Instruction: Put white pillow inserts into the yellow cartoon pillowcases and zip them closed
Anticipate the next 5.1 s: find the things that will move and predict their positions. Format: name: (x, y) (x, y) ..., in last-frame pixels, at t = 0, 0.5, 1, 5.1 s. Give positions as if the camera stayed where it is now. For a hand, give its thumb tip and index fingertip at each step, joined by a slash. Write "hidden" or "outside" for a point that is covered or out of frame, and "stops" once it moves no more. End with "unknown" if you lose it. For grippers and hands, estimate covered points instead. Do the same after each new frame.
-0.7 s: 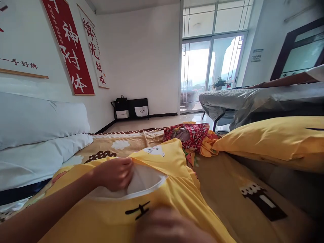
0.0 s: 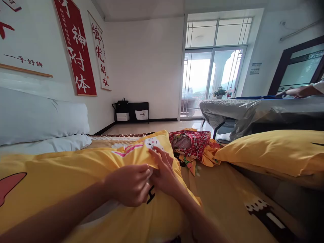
yellow rabbit pillowcase with white insert: (96, 192) (113, 190) (122, 182) (126, 170)
left hand: (148, 186)/(138, 188) (140, 180)/(140, 175) (124, 159)/(118, 166) unknown
right hand: (155, 170)/(152, 151) (165, 160)/(160, 158) (165, 163)/(160, 162) (171, 155)/(166, 152)

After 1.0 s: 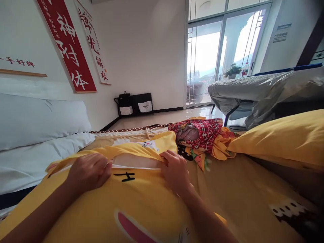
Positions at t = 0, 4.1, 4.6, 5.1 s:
yellow rabbit pillowcase with white insert: (109, 192) (121, 172) (122, 175) (113, 179)
right hand: (165, 163)/(159, 161) (173, 152)/(167, 148) (169, 151)/(166, 149) (168, 146)/(170, 150)

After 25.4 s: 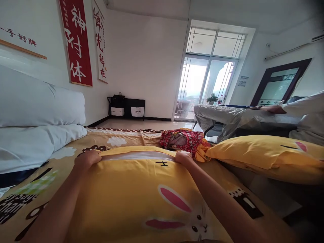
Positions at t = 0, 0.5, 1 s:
yellow rabbit pillowcase with white insert: (139, 192) (139, 183) (134, 194)
left hand: (98, 159)/(100, 156) (84, 139)/(84, 137) (89, 164)/(94, 163)
right hand: (172, 156)/(175, 154) (180, 145)/(183, 143) (177, 161)/(170, 154)

